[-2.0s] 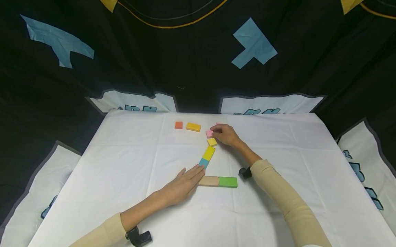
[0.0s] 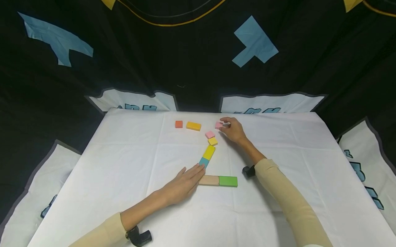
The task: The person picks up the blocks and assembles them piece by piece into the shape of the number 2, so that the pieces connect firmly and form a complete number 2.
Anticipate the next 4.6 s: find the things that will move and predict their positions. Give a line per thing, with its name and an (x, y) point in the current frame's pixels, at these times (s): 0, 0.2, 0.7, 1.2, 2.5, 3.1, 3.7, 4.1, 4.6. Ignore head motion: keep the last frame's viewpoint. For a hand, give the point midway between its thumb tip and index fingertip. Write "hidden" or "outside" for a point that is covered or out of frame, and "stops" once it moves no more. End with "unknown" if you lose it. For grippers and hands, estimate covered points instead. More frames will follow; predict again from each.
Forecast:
small pink block: (219, 126) (219, 126) (218, 127) (214, 127) (207, 127) (205, 129) stops
right hand: (215, 124) (215, 125) (215, 126) (211, 125) (204, 125) (201, 126) (202, 124) (205, 127) (201, 133)

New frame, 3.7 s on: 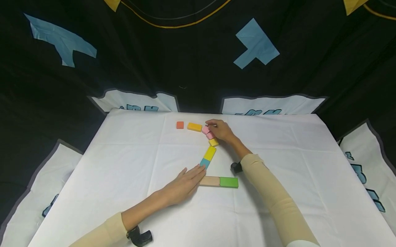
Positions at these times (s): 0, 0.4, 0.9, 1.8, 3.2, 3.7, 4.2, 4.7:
right hand: (203, 125) (206, 128) (202, 134) (201, 138) unknown

